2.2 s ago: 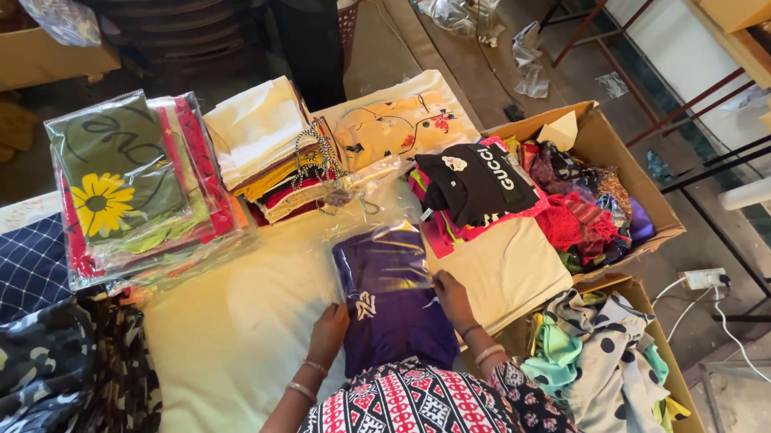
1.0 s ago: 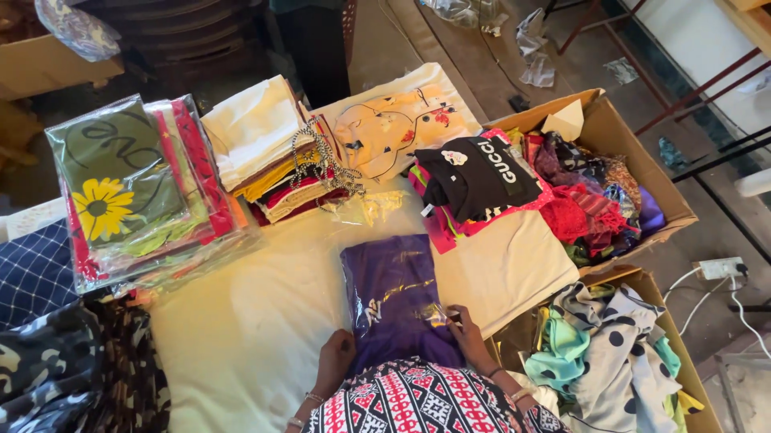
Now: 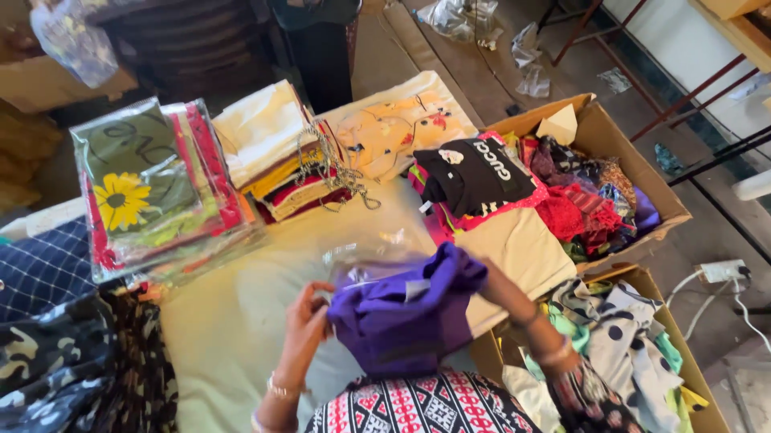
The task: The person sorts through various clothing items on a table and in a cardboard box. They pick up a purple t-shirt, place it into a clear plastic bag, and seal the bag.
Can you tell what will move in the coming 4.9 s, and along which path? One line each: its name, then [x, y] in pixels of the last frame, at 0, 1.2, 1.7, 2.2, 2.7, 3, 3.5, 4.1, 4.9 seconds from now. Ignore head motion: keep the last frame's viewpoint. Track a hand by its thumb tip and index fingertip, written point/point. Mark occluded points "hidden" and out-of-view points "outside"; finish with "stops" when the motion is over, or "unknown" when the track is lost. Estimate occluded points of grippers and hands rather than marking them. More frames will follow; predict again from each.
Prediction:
purple t-shirt: [404, 310] [394, 302] [395, 290] [390, 270] [379, 264] [380, 261] [375, 252] [379, 277] [378, 273]
clear plastic bag: [379, 269] [379, 261] [373, 259] [366, 241] [356, 238] [352, 239] [349, 231] [373, 267] [372, 265]
left hand: [327, 313]/[332, 296] [322, 322]/[330, 303] [317, 292]/[319, 284] [313, 283]/[315, 276] [316, 266]/[312, 263] [320, 265]/[322, 257] [320, 261]/[321, 248] [382, 353]/[386, 338] [391, 342]/[391, 334]
right hand: [460, 273]/[452, 264] [452, 276]/[448, 274] [459, 260]/[456, 255] [453, 236]/[451, 240] [426, 230]/[434, 234] [428, 224]/[420, 213] [442, 213]/[433, 198] [454, 310]/[449, 302] [409, 346]/[398, 332]

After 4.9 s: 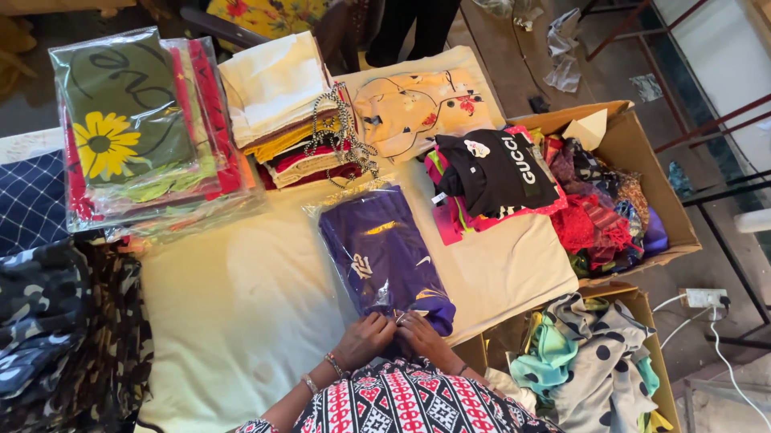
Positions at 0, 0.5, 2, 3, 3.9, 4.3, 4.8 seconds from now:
purple t-shirt: [384, 262] [381, 262] [377, 274] [368, 261] [364, 254] [362, 254] [362, 266]
clear plastic bag: [378, 253] [375, 253] [372, 267] [363, 260] [361, 253] [360, 248] [358, 259]
left hand: [388, 336]/[390, 327] [387, 345]/[391, 338] [376, 196]/[383, 193] [444, 306]/[449, 294] [440, 306]/[440, 299] [412, 310]/[406, 294] [327, 303]/[315, 295]
right hand: [404, 340]/[395, 324] [385, 316]/[379, 287] [380, 293]/[391, 267] [368, 297]/[370, 260] [357, 284]/[359, 250] [371, 293]/[372, 263] [426, 294]/[437, 269]

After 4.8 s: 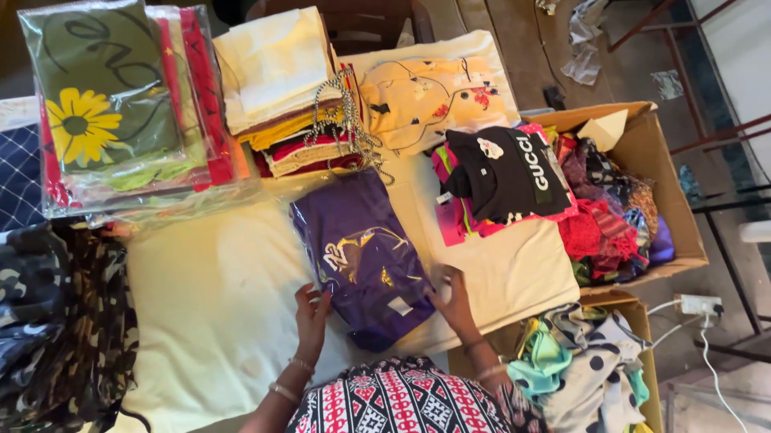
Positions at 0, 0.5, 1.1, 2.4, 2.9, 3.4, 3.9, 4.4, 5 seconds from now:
purple t-shirt: [364, 259] [369, 267] [374, 271] [371, 253] [372, 249] [377, 254] [372, 254] [363, 262] [363, 262]
clear plastic bag: [360, 251] [367, 258] [371, 263] [370, 247] [371, 240] [376, 245] [369, 247] [360, 255] [360, 255]
left hand: [327, 295]/[314, 285] [326, 286]/[315, 278] [343, 221]/[325, 192] [357, 336]/[338, 298] [392, 328]/[395, 306] [391, 328]/[395, 320] [387, 335]/[392, 327] [370, 304]/[359, 268] [306, 278]/[291, 263]
right hand: [428, 292]/[441, 267] [427, 311]/[432, 309] [432, 312]/[434, 305] [447, 297]/[448, 285] [435, 311]/[443, 303] [417, 318]/[432, 300] [432, 310]/[440, 303] [370, 264]/[367, 236] [442, 265]/[441, 274]

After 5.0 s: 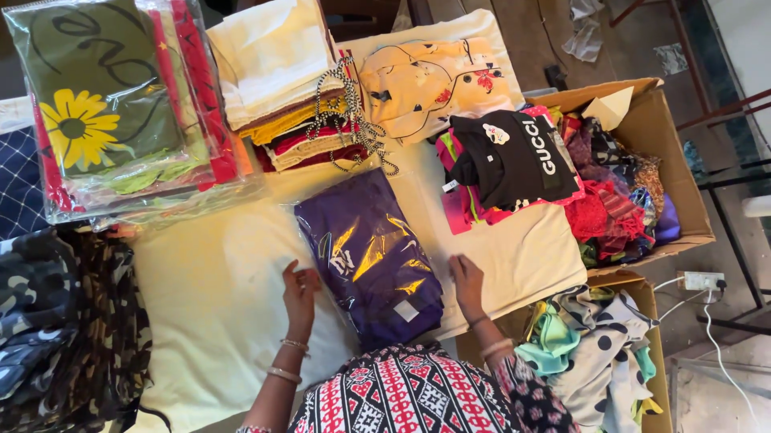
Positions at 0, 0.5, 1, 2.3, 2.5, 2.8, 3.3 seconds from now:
purple t-shirt: [370, 256] [371, 257] [368, 258] [398, 288] [399, 283] [400, 284] [422, 273]
clear plastic bag: [367, 251] [368, 250] [363, 251] [317, 285] [317, 285] [317, 285] [303, 284]
left hand: [313, 275]/[298, 260] [294, 204]/[286, 203] [284, 220]/[280, 224] [230, 331]/[201, 329] [309, 288]/[298, 265] [314, 277]/[301, 256] [307, 283]/[290, 262]
right hand: [451, 258]/[450, 267] [435, 304]/[447, 291] [419, 295]/[444, 273] [464, 295]/[469, 298] [452, 325]/[458, 324] [451, 316]/[460, 313] [478, 288]/[480, 277]

